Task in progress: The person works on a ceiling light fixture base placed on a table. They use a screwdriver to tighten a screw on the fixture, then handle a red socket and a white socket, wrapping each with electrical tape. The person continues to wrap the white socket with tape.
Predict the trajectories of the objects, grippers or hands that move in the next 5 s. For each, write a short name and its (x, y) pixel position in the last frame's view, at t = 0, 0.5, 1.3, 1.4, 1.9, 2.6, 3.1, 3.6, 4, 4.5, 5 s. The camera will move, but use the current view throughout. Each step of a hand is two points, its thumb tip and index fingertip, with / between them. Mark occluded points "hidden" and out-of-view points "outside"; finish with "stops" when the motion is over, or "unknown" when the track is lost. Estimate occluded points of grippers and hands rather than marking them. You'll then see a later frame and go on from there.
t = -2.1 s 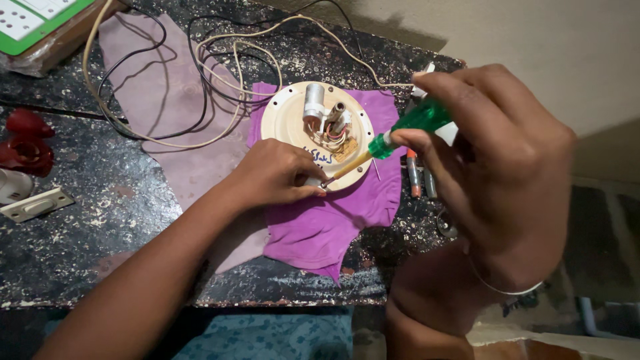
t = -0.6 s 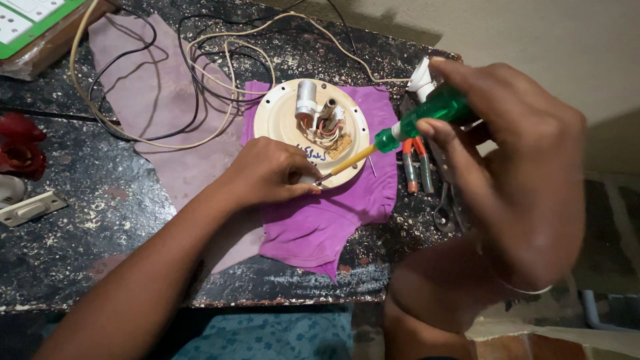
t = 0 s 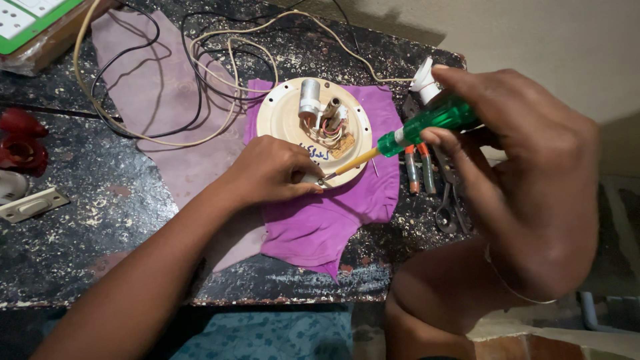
green-handled screwdriver: (397, 139) (394, 140) (392, 140) (393, 138) (383, 137) (389, 145) (376, 129) (381, 141) (376, 141) (397, 140) (393, 146)
right hand: (422, 125)/(426, 58) (419, 133)/(428, 64) (417, 128)/(423, 66) (421, 125)/(427, 64) (392, 121)/(402, 70) (410, 121)/(432, 93) (385, 105)/(394, 52) (408, 107)/(417, 66) (392, 117)/(408, 81) (432, 123)/(448, 68) (427, 141)/(437, 80)

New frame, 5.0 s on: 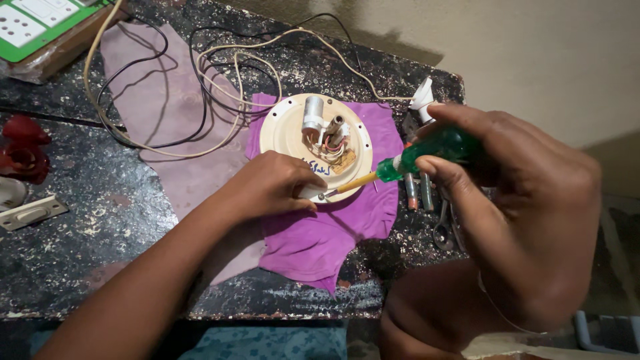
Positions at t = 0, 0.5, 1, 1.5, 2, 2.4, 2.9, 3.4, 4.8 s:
green-handled screwdriver: (396, 166) (387, 169) stops
right hand: (430, 162)/(439, 104) (412, 164)/(415, 106) (415, 160)/(424, 101) (418, 158)/(423, 99) (413, 159)/(422, 102) (414, 157)/(423, 101) (412, 156)/(421, 100) stops

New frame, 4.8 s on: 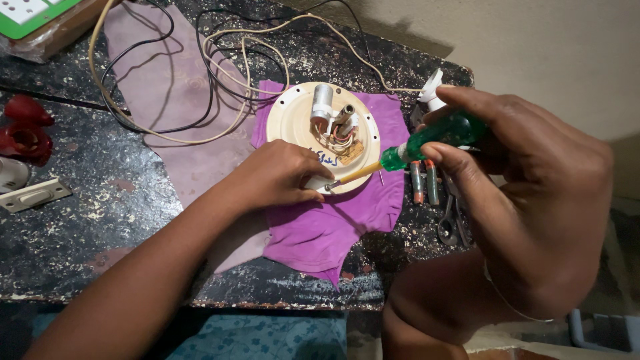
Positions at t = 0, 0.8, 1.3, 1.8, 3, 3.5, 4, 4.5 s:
green-handled screwdriver: (402, 154) (396, 153) (391, 155) (397, 135) (344, 195) (395, 210) stops
red socket body: (26, 142) (26, 142) (26, 142) (26, 142) (26, 142) (26, 142) (26, 142) outside
red socket cap: (28, 110) (28, 110) (28, 110) (28, 110) (28, 110) (28, 110) (28, 110) outside
white socket: (13, 174) (13, 174) (13, 174) (13, 174) (13, 174) (13, 174) (13, 174) outside
white rectangular switch: (34, 195) (34, 195) (34, 195) (34, 195) (34, 195) (34, 195) (34, 195) outside
left hand: (317, 204)/(327, 180) (317, 202)/(327, 180) (309, 210)/(318, 189) (254, 243)/(237, 239) (196, 128)/(202, 144) (222, 127)/(213, 149) outside outside
right hand: (428, 142)/(442, 87) (429, 129)/(437, 97) (419, 132)/(429, 101) (428, 132)/(460, 133) (347, 212)/(353, 214) (292, 247)/(296, 240) (62, 339)/(37, 289) (25, 229)/(37, 215)

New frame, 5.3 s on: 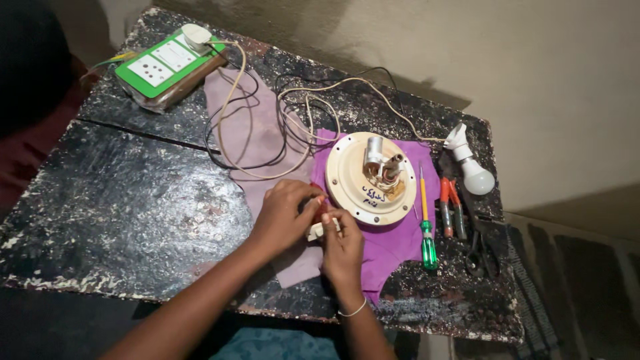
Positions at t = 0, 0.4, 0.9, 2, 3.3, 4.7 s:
red socket body: (311, 206) (314, 220) (279, 223) (315, 209) (331, 209) (307, 189)
red socket cap: (315, 190) (311, 190) (312, 190) (312, 190) (312, 190) (350, 190)
white socket: (232, 199) (279, 201) (203, 177) (227, 159) (261, 182) (261, 182)
white rectangular switch: (323, 229) (342, 231) (335, 234) stops
left hand: (319, 200)/(318, 194) (298, 197)/(304, 181) (307, 242)/(299, 207) (234, 172)/(225, 152) (336, 228)/(336, 192) (318, 214)/(300, 185)
right hand: (325, 215)/(321, 217) (335, 223)/(339, 213) (265, 241)/(268, 214) (305, 226)/(326, 208) (328, 234)/(344, 207) (351, 203)/(363, 182)

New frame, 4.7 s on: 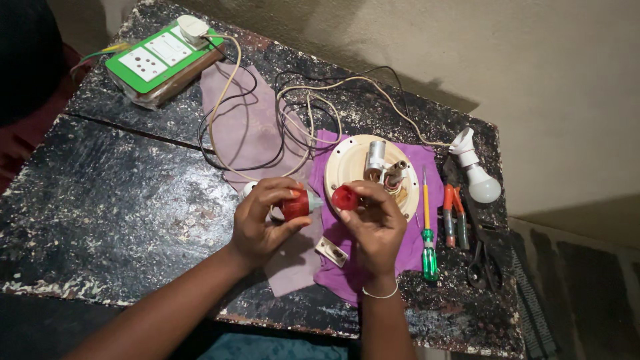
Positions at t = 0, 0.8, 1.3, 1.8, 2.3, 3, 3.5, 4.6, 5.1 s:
red socket body: (299, 204) (303, 206) (302, 205) (300, 204) (303, 205) (303, 204) (300, 201) (316, 216) (307, 200)
red socket cap: (345, 198) (332, 207) (326, 207) (323, 206) (327, 208) (327, 205) (324, 202) (339, 217) (330, 202)
left hand: (311, 224)/(292, 194) (314, 226)/(297, 196) (311, 223)/(297, 191) (308, 217)/(296, 190) (310, 221)/(299, 187) (311, 225)/(298, 189) (309, 219)/(296, 186) (314, 231)/(315, 200) (309, 213)/(305, 183)
right hand: (345, 212)/(358, 191) (322, 222)/(330, 200) (318, 223)/(323, 199) (316, 221)/(320, 198) (315, 219)/(322, 188) (320, 219)/(324, 194) (320, 212)/(323, 190) (321, 228)/(336, 200) (319, 217)/(327, 196)

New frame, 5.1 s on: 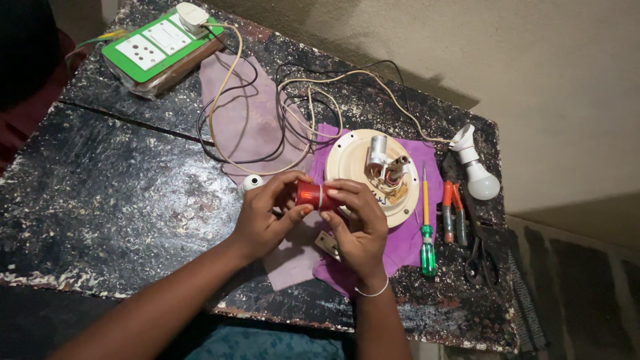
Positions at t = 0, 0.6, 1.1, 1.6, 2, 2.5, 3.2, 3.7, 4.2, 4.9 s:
left hand: (311, 209)/(307, 178) (311, 209)/(305, 178) (310, 209)/(307, 178) (315, 213)/(312, 176) (306, 200)/(308, 178) (308, 203)/(309, 179) (309, 201)/(310, 168) (306, 204)/(309, 170) (314, 218)/(320, 182) (311, 218)/(317, 176)
right hand: (320, 213)/(329, 192) (331, 212)/(336, 192) (327, 211)/(332, 187) (326, 208)/(335, 187) (321, 211)/(329, 187) (323, 203)/(332, 186) (338, 210)/(347, 182) (324, 205)/(333, 181) (336, 205)/(340, 187) (334, 203)/(338, 185)

